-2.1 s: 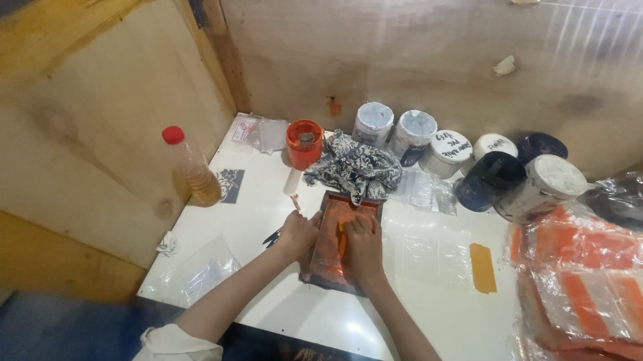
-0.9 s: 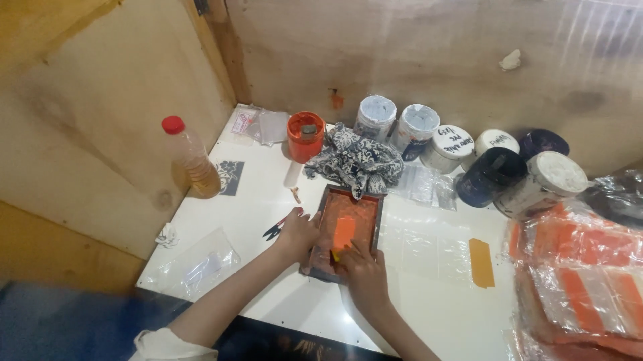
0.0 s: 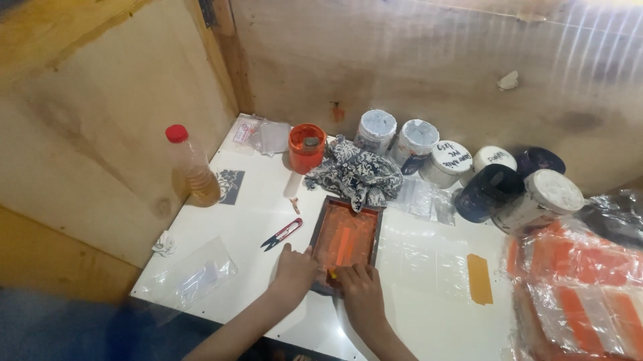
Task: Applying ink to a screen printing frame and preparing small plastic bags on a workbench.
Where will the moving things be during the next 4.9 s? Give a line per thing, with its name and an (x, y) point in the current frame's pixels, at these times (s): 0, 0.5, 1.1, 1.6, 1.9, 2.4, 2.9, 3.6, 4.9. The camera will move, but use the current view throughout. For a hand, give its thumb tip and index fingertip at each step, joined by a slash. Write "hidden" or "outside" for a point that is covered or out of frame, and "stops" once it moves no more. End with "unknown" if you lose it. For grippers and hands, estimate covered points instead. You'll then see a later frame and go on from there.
small yellow squeegee: (334, 274) (349, 229) (344, 236) (345, 247) (358, 217) (345, 254) (347, 226) (352, 218) (350, 232)
left hand: (301, 279)/(309, 269) (311, 288)/(308, 265) (318, 292)/(308, 277) (320, 290)/(313, 264) stops
right hand: (337, 284)/(336, 273) (352, 234)/(347, 228) (355, 249)/(348, 242) (342, 255)/(345, 250) (357, 221)/(359, 219) (350, 262)/(347, 256) (353, 234)/(347, 226) (351, 225)/(353, 222) (355, 238)/(354, 236)

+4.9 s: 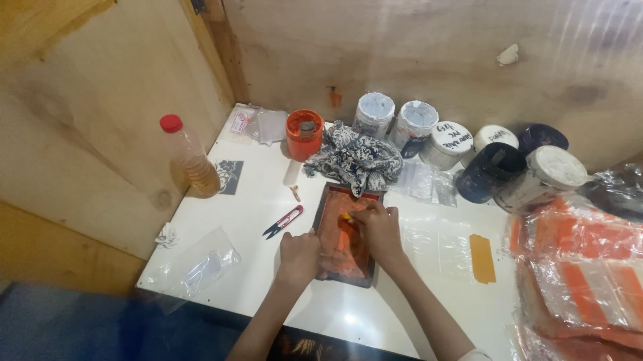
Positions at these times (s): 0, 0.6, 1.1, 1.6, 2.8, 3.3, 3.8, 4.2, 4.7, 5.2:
small yellow squeegee: (348, 217) (355, 205) (343, 248) (348, 211) (348, 245) (344, 248) (347, 203) (336, 255) (348, 203) (328, 234)
left hand: (319, 271)/(312, 261) (324, 274)/(311, 238) (323, 274)/(311, 241) (326, 277)/(309, 255) (339, 277)/(308, 246) (340, 276)/(307, 245) (343, 275)/(310, 245) stops
right hand: (353, 223)/(352, 221) (355, 206)/(358, 210) (353, 262)/(347, 246) (354, 219)/(350, 213) (356, 260)/(351, 247) (360, 266)/(348, 254) (349, 205)/(346, 206) (342, 265)/(337, 257) (346, 208)/(348, 204) (334, 246)/(326, 236)

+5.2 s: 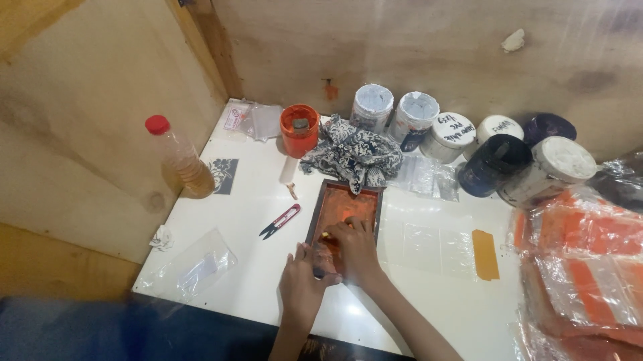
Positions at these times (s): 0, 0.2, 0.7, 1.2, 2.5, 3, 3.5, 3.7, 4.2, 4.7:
small yellow squeegee: (327, 235) (328, 251) (343, 215) (347, 225) (340, 210) (346, 214) (337, 223) (334, 235) (337, 259) (341, 232)
left hand: (339, 277)/(310, 248) (339, 278)/(313, 254) (341, 276)/(316, 253) (340, 275)/(306, 242) (317, 266)/(312, 250) (321, 269)/(314, 253) (320, 272)/(311, 254) (315, 267)/(314, 252) (322, 267)/(317, 257) (313, 267)/(312, 250)
right hand: (333, 246)/(324, 237) (332, 258)/(328, 253) (345, 222)/(342, 216) (350, 231)/(346, 224) (343, 216)/(341, 218) (350, 223)/(350, 230) (344, 234)/(336, 222) (335, 247)/(333, 236) (341, 269)/(340, 263) (344, 239)/(339, 234)

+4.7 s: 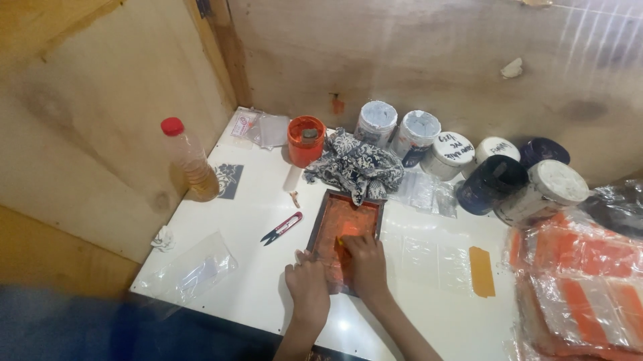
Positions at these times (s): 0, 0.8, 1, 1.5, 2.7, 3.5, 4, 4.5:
small yellow squeegee: (342, 243) (338, 254) (336, 249) (353, 217) (339, 237) (336, 246) (356, 213) (344, 249)
left hand: (312, 277)/(311, 260) (322, 279)/(312, 261) (313, 273)/(310, 257) (337, 291)/(311, 262) (309, 281)/(312, 232) (307, 286)/(322, 224) (307, 282)/(320, 229) (307, 286)/(319, 219)
right hand: (344, 251)/(340, 245) (342, 264)/(340, 255) (337, 256)/(336, 250) (359, 225)/(352, 219) (344, 263)/(339, 244) (340, 263)/(337, 246) (366, 220)/(359, 215) (351, 261)/(347, 249)

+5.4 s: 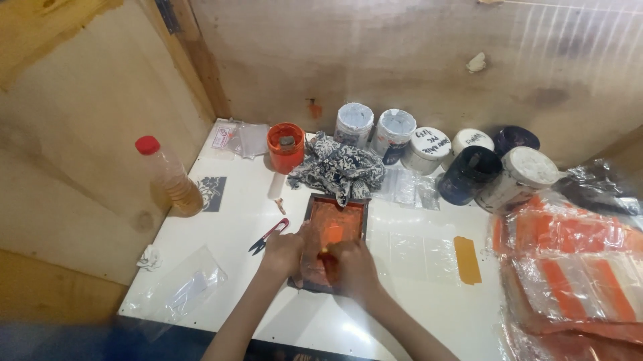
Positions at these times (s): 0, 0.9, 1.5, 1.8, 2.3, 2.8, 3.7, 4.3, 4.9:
small yellow squeegee: (325, 251) (334, 257) (343, 228) (336, 260) (325, 225) (324, 208) (311, 255) (319, 275) (340, 249)
left hand: (295, 283)/(304, 231) (299, 287)/(302, 230) (299, 288)/(306, 221) (300, 287)/(305, 222) (292, 272)/(303, 232) (289, 272)/(304, 225) (298, 280)/(306, 218) (300, 288)/(304, 220) (294, 273)/(306, 230)
right hand: (331, 263)/(323, 252) (338, 269)/(333, 255) (353, 237)/(346, 229) (347, 271)/(340, 258) (327, 238)/(326, 227) (332, 211)/(328, 209) (320, 262)/(315, 255) (324, 269)/(327, 271) (358, 246)/(346, 247)

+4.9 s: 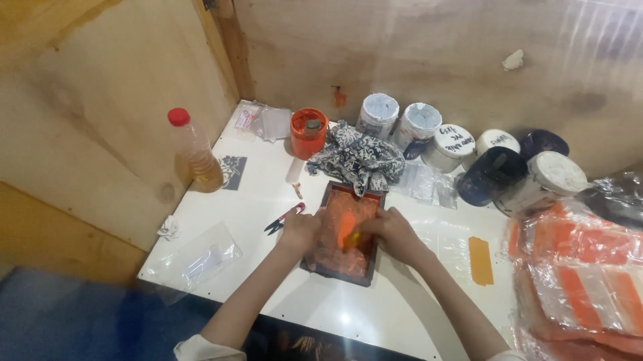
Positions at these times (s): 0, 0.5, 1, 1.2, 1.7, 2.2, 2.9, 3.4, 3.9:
small yellow squeegee: (354, 238) (342, 232) (350, 196) (343, 202) (332, 233) (328, 267) (357, 273) stops
left hand: (307, 257)/(321, 216) (307, 250)/(321, 212) (304, 246)/(321, 209) (302, 248)/(321, 211) (304, 256)/(319, 213) (309, 250)/(321, 208) (319, 217)/(304, 225) (322, 221)/(311, 231) (319, 220)/(308, 230)
right hand: (372, 237)/(360, 237) (344, 246)/(342, 237) (360, 209)/(353, 200) (353, 216)/(349, 206) (339, 248)/(336, 240) (345, 278)/(330, 259) (389, 266)/(389, 254) (393, 270)/(390, 260) (392, 270)/(390, 259)

